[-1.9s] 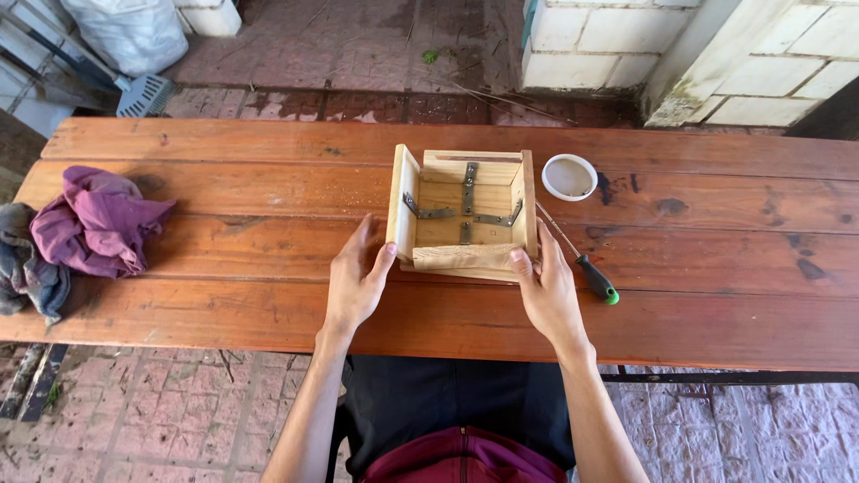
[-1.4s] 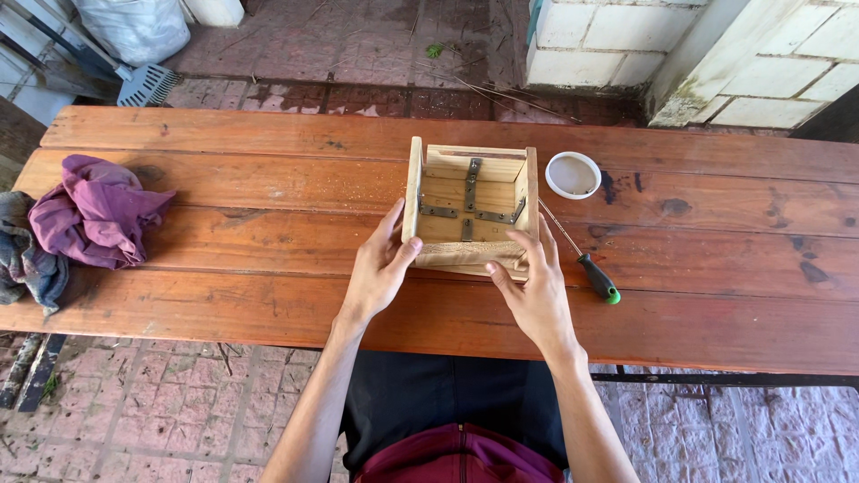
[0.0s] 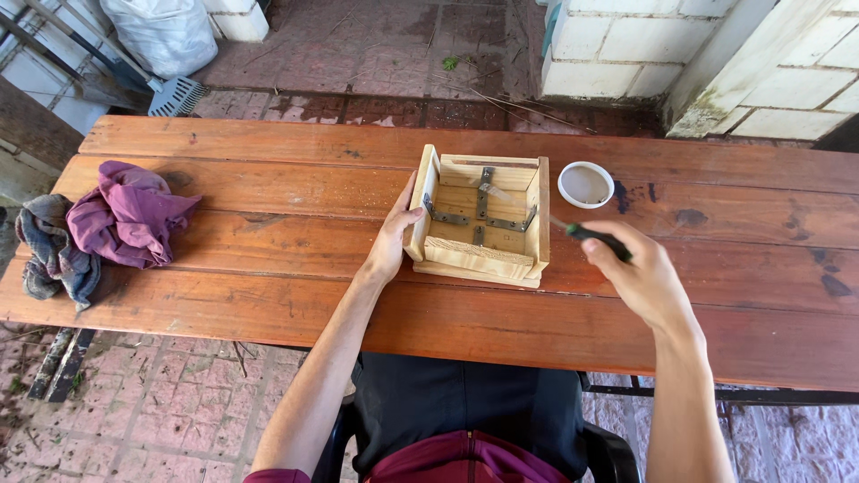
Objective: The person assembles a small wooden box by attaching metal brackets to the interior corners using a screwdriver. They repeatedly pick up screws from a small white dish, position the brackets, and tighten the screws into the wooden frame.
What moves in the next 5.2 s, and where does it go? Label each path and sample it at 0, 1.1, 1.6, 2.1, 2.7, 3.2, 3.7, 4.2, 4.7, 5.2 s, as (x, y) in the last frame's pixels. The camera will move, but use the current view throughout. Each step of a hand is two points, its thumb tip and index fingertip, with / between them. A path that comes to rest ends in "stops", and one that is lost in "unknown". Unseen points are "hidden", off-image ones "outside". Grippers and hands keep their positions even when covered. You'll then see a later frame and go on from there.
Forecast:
black and green screwdriver: (569, 228) (528, 222) (529, 218) (530, 208) (532, 207) (533, 203) (533, 210) stops
left hand: (426, 211)/(416, 168) (417, 217)/(416, 173) (419, 217)/(417, 174) (418, 217)/(416, 175) (420, 216)/(416, 172) (421, 220)/(416, 173) (421, 218)/(418, 173) (418, 221)/(415, 173) (427, 232)/(421, 173) (426, 227)/(420, 171)
right hand: (589, 245)/(584, 227) (548, 211)/(534, 216) (551, 206)/(536, 211) (550, 197)/(539, 202) (537, 215)/(534, 193) (537, 201)/(550, 188) (572, 189)/(562, 209) (552, 213)/(551, 203) (556, 192)/(558, 193) (559, 192)/(562, 200)

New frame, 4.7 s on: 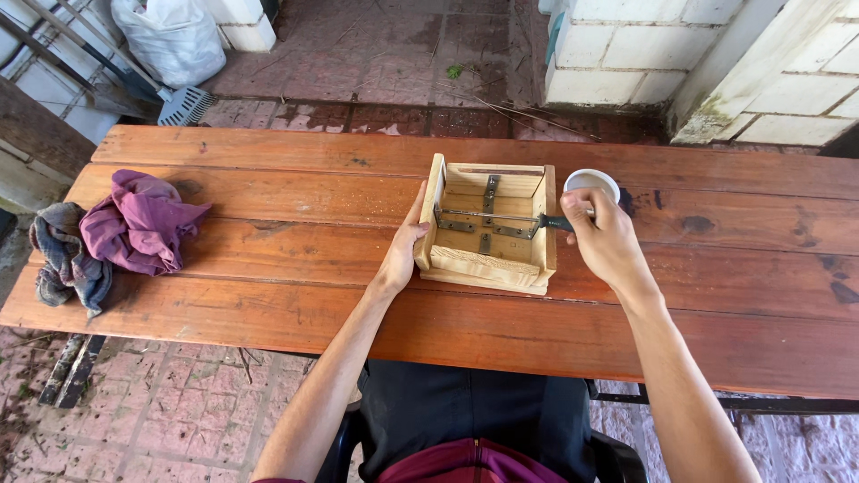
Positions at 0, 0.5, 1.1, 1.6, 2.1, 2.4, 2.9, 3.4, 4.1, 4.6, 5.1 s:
black and green screwdriver: (541, 220) (543, 222) (540, 222) (539, 227) (610, 242) (577, 264) stops
right hand: (562, 201)/(564, 202) (565, 200)/(568, 208) (539, 219)/(560, 203) (537, 236)/(549, 204) (608, 247)/(619, 238) (575, 267)/(586, 259) (455, 212)/(456, 211) (451, 214)/(453, 210) (447, 215)/(450, 213) (448, 213)/(445, 211) (576, 168)/(577, 157)

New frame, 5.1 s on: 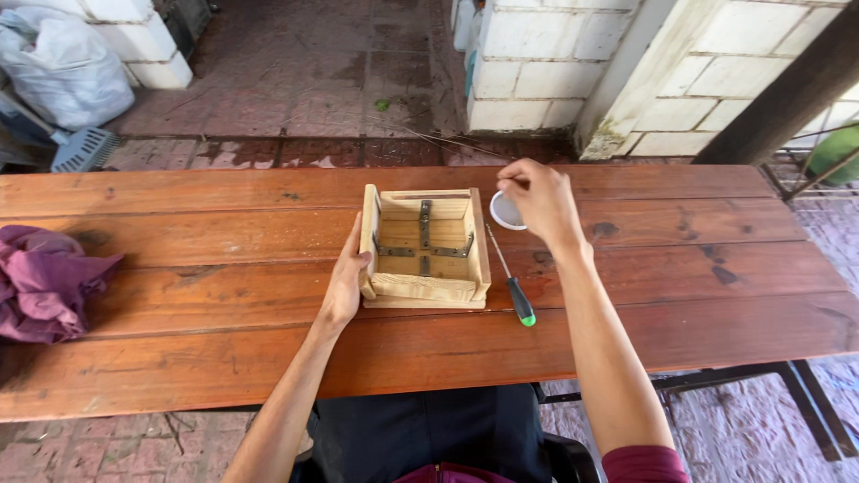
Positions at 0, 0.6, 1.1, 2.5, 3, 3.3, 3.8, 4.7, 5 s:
black and green screwdriver: (511, 279) (511, 279) (536, 262) (459, 244) (458, 226) (456, 238) (449, 238) stops
right hand: (495, 190)/(495, 180) (511, 221)/(512, 216) (542, 277)/(546, 262) (464, 247)/(465, 242) (469, 237)/(469, 224) (461, 243)/(456, 232) (449, 244)/(444, 232) (450, 242)/(442, 223) (447, 233)/(446, 233)

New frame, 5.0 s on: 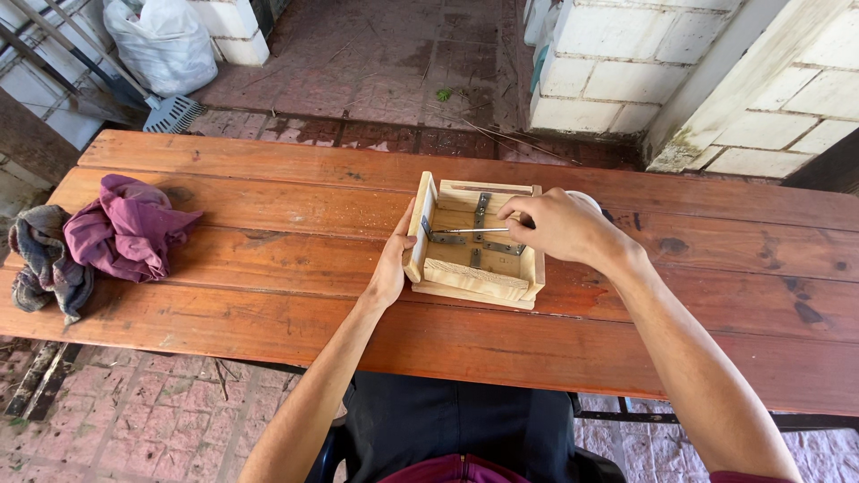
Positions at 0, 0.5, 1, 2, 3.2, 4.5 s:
black and green screwdriver: (513, 229) (510, 230) (515, 226) (557, 273) stops
right hand: (511, 226)/(509, 227) (509, 230)/(507, 223) (513, 234)/(508, 218) (548, 235)/(549, 229) (447, 231)/(448, 228) (449, 233)/(448, 230)

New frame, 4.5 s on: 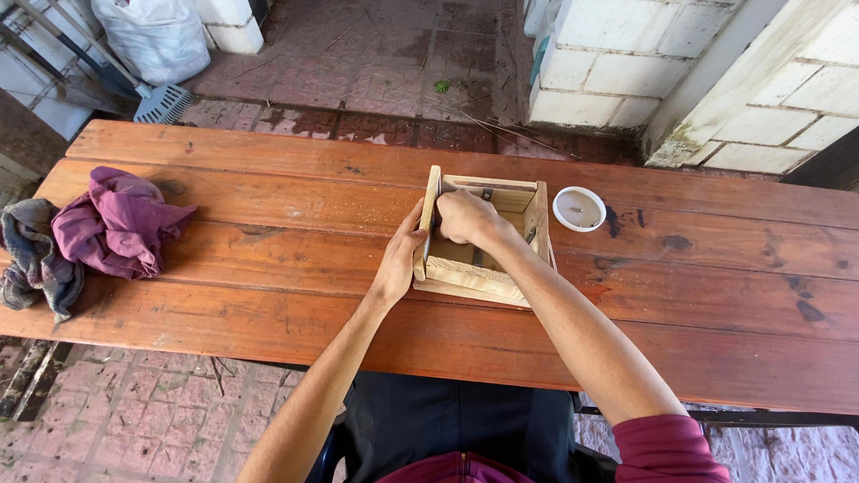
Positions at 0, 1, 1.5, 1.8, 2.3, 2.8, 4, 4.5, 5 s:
black and green screwdriver: (559, 276) (559, 276) (559, 276) (559, 276) (559, 276) (559, 276) (566, 282) (585, 267) (585, 270)
left hand: (422, 236)/(427, 198) (422, 233)/(426, 194) (421, 233)/(425, 197) (420, 233)/(425, 197) (428, 234)/(430, 198) (431, 234)/(433, 196) (429, 236)/(431, 200) (429, 232)/(430, 198) (405, 240)/(406, 230)
right hand: (448, 232)/(447, 229) (448, 231)/(446, 229) (443, 235)/(445, 232) (447, 233)/(446, 233) (496, 212)/(500, 208) (589, 214)/(584, 209) (554, 291)/(567, 280) (569, 269)/(585, 264) (543, 286)/(554, 273)

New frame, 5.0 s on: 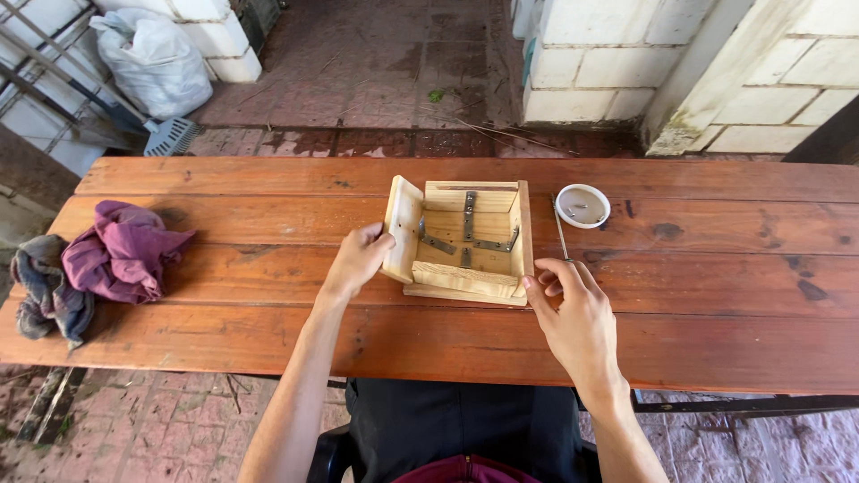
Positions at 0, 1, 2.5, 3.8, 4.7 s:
black and green screwdriver: (565, 256) (565, 256) (565, 256) (460, 206) (432, 196)
light wooden side panel: (403, 229) (522, 331) (729, 278) stops
left hand: (395, 245)/(398, 236) (376, 299)/(413, 263) (401, 275)/(405, 252) (430, 248)/(436, 224) (431, 247)/(437, 229)
right hand: (526, 281)/(537, 267) (545, 359)/(558, 306) (579, 293)/(598, 271) (470, 195)/(482, 152) (430, 138)/(429, 157)

